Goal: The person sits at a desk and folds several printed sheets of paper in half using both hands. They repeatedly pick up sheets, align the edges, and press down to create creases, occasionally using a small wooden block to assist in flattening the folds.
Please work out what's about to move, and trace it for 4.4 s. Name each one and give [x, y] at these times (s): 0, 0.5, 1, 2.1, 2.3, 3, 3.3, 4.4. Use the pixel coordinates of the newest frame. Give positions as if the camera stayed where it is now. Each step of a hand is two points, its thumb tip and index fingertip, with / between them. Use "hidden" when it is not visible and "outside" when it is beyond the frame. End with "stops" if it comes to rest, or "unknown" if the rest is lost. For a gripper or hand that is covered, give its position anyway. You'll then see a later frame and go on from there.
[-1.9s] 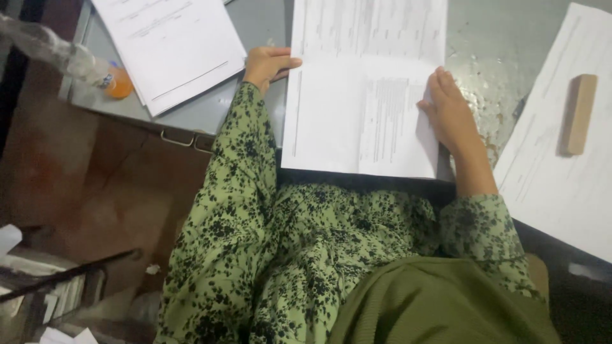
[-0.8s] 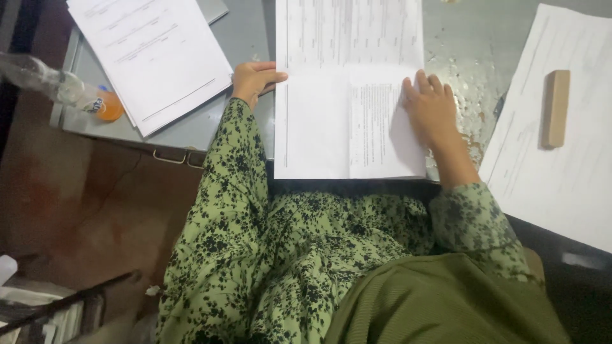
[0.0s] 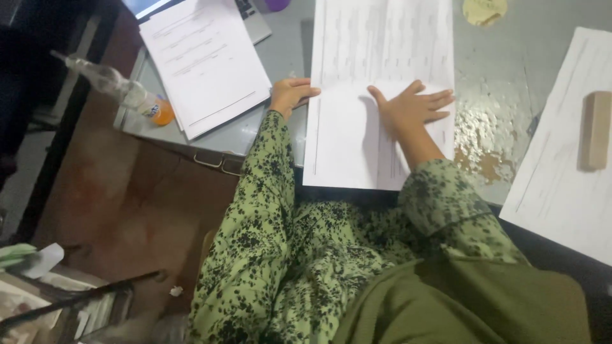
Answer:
left hand: [321, 93]/[312, 81] [319, 91]/[311, 82] [321, 91]/[311, 81] [319, 89]/[308, 77] [320, 89]/[309, 78] [322, 89]/[310, 79] [322, 89]/[311, 78] [318, 79]/[308, 65]
right hand: [372, 89]/[421, 89] [392, 92]/[433, 84] [404, 113]/[387, 86] [440, 120]/[443, 97] [433, 115]/[443, 97] [333, 117]/[357, 92] [395, 109]/[419, 92] [398, 111]/[417, 87]

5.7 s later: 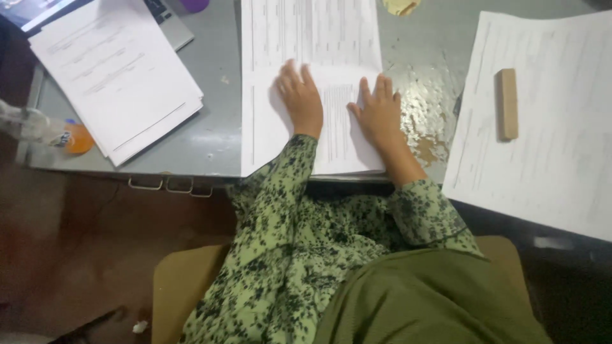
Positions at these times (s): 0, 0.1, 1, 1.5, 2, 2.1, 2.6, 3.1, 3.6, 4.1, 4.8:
folded printed paper sheets: [313, 70] [312, 74] [311, 72] [303, 87] [305, 92] [306, 93] [304, 88] [300, 78] [298, 84] [296, 84] [295, 89]
small wooden block: [508, 104] [508, 104] [508, 104] [508, 104] [508, 104] [508, 104] [508, 104] [491, 94] [376, 101] [378, 205] [364, 89]
left hand: [317, 82]/[307, 73] [328, 87]/[329, 79] [370, 112]/[340, 85] [359, 128]/[334, 95] [357, 125]/[332, 91] [357, 125]/[332, 92] [359, 123]/[333, 90] [358, 108]/[335, 79] [357, 107]/[334, 78] [356, 110]/[332, 79] [354, 120]/[332, 91]
right hand: [349, 106]/[364, 82] [349, 105]/[364, 81] [357, 202]/[377, 185] [364, 97]/[399, 60] [373, 34]/[403, 1] [374, 23]/outside [392, 17]/outside [483, 95]/[485, 75] [372, 100]/[371, 87] [381, 216]/[360, 203] [369, 101]/[359, 75]

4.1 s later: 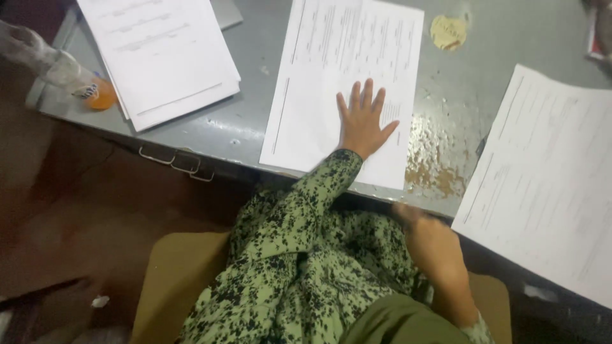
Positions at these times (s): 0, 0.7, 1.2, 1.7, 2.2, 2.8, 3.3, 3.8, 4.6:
folded printed paper sheets: [345, 84] [343, 89] [342, 87] [359, 97] [362, 111] [362, 115] [365, 119] [368, 89] [367, 89]
small wooden block: [409, 222] [416, 104] [427, 22] [488, 83] [493, 98] stops
left hand: [398, 123]/[383, 88] [396, 133]/[380, 99] [390, 128]/[376, 93] [396, 152]/[392, 113] [346, 123]/[337, 92] [332, 108]/[314, 85] [316, 152]/[299, 126] [302, 174]/[302, 168] [321, 187]/[319, 179]
right hand: [412, 233]/[389, 216] [415, 118]/[411, 90] [425, 25]/[422, 21] [477, 82]/[486, 67] [380, 129]/[395, 101] [380, 122]/[398, 103] [377, 121]/[381, 102] [349, 195]/[347, 167] [333, 200]/[339, 168]

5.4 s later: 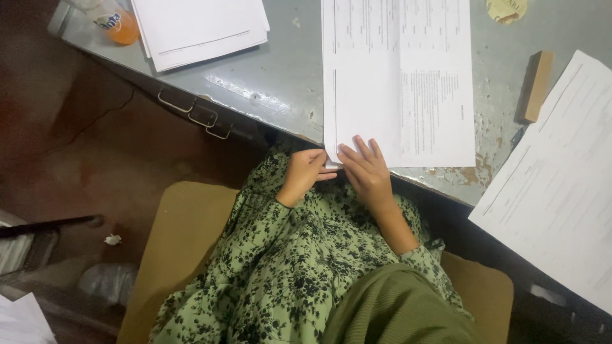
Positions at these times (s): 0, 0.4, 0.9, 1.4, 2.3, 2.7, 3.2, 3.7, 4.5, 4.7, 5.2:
left hand: [326, 153]/[330, 151] [326, 152]/[329, 150] [326, 153]/[330, 151] [326, 152]/[329, 151] [327, 148]/[327, 149] [332, 152]/[327, 154] [374, 77]/[385, 58] [371, 85]/[384, 66] [386, 92]/[390, 63] [367, 87]/[380, 54] [388, 95]/[387, 59]
right hand: [341, 164]/[335, 154] [342, 165]/[336, 156] [342, 165]/[335, 156] [342, 164]/[336, 157] [340, 166]/[335, 158] [339, 168]/[335, 158] [336, 170]/[336, 159] [362, 105]/[373, 77] [413, 81]/[430, 59] [372, 73]/[377, 49] [433, 73]/[448, 51]

